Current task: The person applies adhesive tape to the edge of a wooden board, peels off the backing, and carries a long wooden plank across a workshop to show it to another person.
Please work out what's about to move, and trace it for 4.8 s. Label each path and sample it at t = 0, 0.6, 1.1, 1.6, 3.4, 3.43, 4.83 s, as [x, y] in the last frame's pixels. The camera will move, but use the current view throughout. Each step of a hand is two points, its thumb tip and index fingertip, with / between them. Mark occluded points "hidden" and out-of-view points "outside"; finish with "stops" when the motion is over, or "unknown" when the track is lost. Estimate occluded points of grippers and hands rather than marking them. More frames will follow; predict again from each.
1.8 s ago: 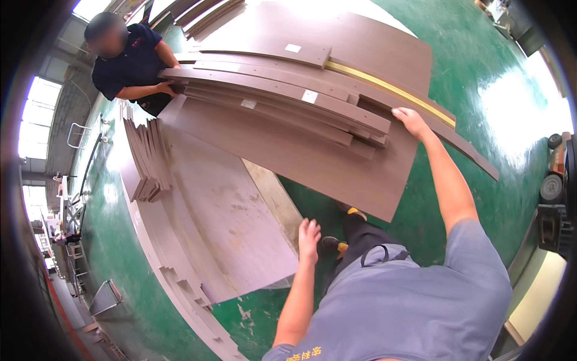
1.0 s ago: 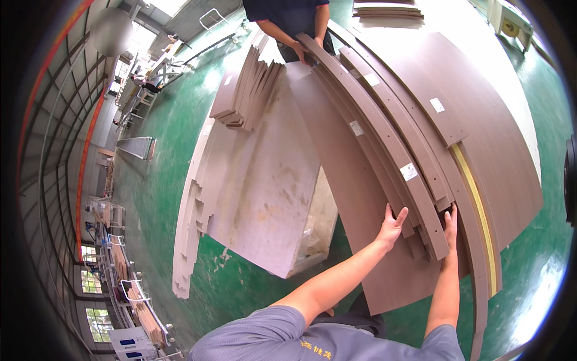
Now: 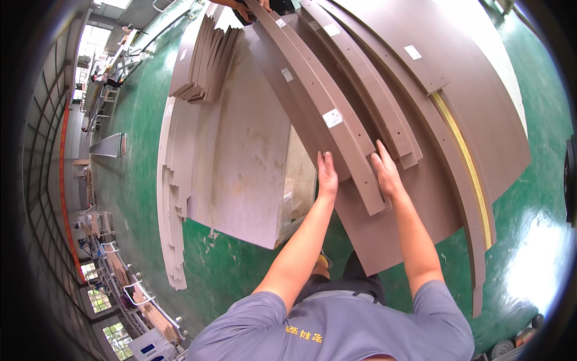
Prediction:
bundle of long brown wooden strips: [314, 101] [304, 99] [237, 130] [216, 142] [212, 119] [213, 120] [224, 121]
bundle of shorter brown wooden strips: [370, 81] [370, 81] [370, 81] [370, 81] [360, 68] [359, 70] [307, 113]
left hand: [331, 156]/[322, 152] [319, 152]/[315, 147] [249, 182]/[249, 172] [225, 194]/[225, 184] [213, 178]/[202, 166] [214, 178]/[202, 167] [300, 187]/[301, 177]
right hand: [373, 156]/[379, 142] [344, 137]/[340, 129] [249, 186]/[265, 166] [223, 199]/[239, 183] [391, 140]/[420, 118] [392, 142]/[420, 119] [302, 192]/[333, 173]

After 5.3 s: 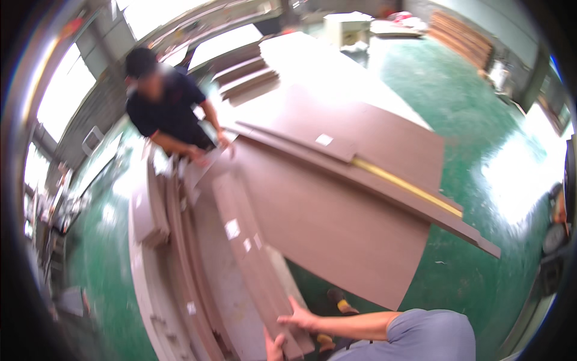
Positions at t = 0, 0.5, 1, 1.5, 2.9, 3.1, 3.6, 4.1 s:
bundle of shorter brown wooden strips: [254, 262] [226, 308] [173, 340] [191, 318] [208, 323] stops
left hand: [285, 332]/[273, 321] outside/[240, 344] outside outside/[213, 351] [374, 329]/[365, 326] [374, 319]/[373, 317] [353, 344]/[358, 345] [453, 230]/[453, 230]
right hand: [279, 317]/[290, 293] [255, 355]/[259, 330] outside/[217, 356] [213, 358]/[225, 342] [432, 294]/[434, 286] [441, 318]/[440, 316] [473, 307]/[472, 311] [479, 189]/[478, 186]

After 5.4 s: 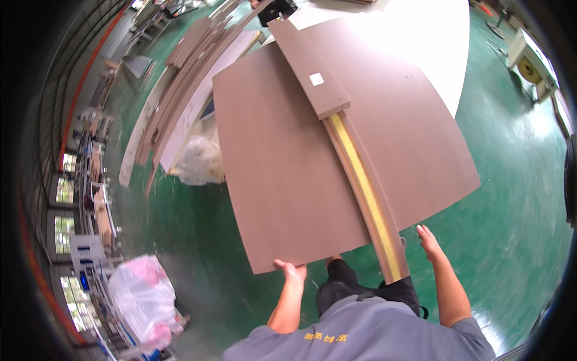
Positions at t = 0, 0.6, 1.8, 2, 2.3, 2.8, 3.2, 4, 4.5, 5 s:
stack of wide brown boards with white label: [308, 65] [308, 65] [308, 65] [308, 65] [308, 65] [277, 89] [224, 82] [170, 58] [172, 47] [172, 47]
long brown plank with yellow tape: [347, 149] [413, 138] [253, 184] [238, 178] [253, 167] [253, 167] [253, 167] [253, 167] [235, 87] [228, 102]
left hand: [274, 258]/[289, 248] [401, 264]/[407, 269] [250, 264]/[244, 262] [228, 252]/[226, 249] [230, 207]/[230, 205] [251, 141]/[252, 145] [202, 134]/[207, 133] [157, 88]/[163, 88] [217, 117]/[215, 119] [207, 136]/[205, 142]
right hand: [417, 227]/[420, 225] [469, 233]/[484, 205] [330, 287]/[340, 272] [324, 253]/[335, 239] [283, 152]/[292, 150] [269, 124]/[274, 128] [217, 117]/[224, 117] [275, 110]/[290, 98] stops

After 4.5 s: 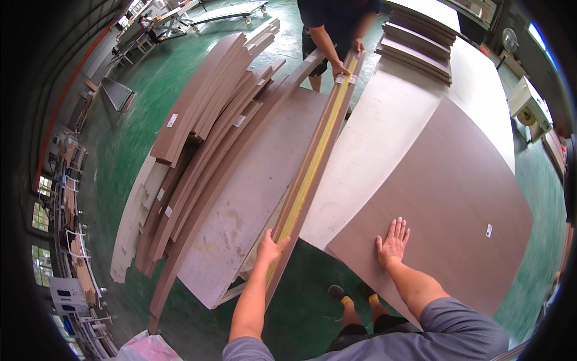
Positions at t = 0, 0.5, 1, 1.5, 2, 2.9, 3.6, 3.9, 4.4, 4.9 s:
long brown plank with yellow tape: [305, 185] [306, 214] [429, 285] [415, 288] [409, 277] [406, 270] [415, 270] [415, 268] stops
left hand: [288, 235]/[273, 230] [289, 275]/[278, 276] [346, 338]/[327, 334] [433, 294]/[421, 286] [417, 264]/[417, 255] [317, 203]/[318, 201] [348, 214]/[343, 211] [345, 210]/[340, 210] [350, 215]/[348, 212] [351, 195]/[350, 194]
right hand: [379, 237]/[397, 220] [375, 234]/[392, 217] [478, 293]/[470, 284] [460, 322]/[457, 320] [456, 322]/[452, 326] [429, 280]/[433, 278] [414, 294]/[423, 267] [414, 294]/[422, 266] [404, 283]/[417, 258] [386, 282]/[400, 254]

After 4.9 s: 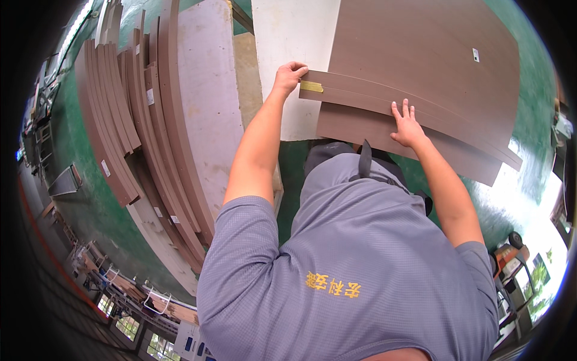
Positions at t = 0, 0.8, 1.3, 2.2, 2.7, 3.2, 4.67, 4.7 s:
long brown plank with yellow tape: [410, 108] [408, 109] [407, 109] [417, 112] [420, 119] [417, 121] [423, 106] [423, 106]
curled brown edge strip: hidden hidden hidden hidden hidden [372, 101] [373, 46] [373, 46]
left hand: [308, 67]/[306, 67] [308, 65]/[304, 67] [309, 65]/[307, 72] [303, 77]/[292, 81] [305, 83]/[294, 93] [394, 115]/[379, 122] [320, 78]/[315, 80] [320, 78]/[315, 79]
right hand: [394, 136]/[394, 102] [397, 136]/[394, 102] [397, 140]/[394, 106] [399, 118]/[403, 100] [397, 111]/[395, 108] [396, 113]/[393, 109] [399, 124]/[389, 95] [400, 124]/[389, 95]

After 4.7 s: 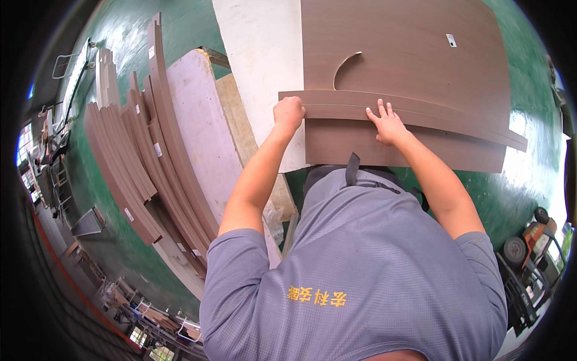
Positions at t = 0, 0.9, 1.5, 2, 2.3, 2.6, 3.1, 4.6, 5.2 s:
small piece of yellow tape: hidden hidden [290, 103] [271, 104] stops
left hand: [300, 109]/[296, 111] [298, 106]/[293, 107] [289, 103]/[282, 104] [257, 98]/[254, 97] [298, 114]/[288, 102] [299, 115]/[291, 103] [301, 117]/[288, 101] [300, 124]/[298, 99] [317, 146]/[323, 130]

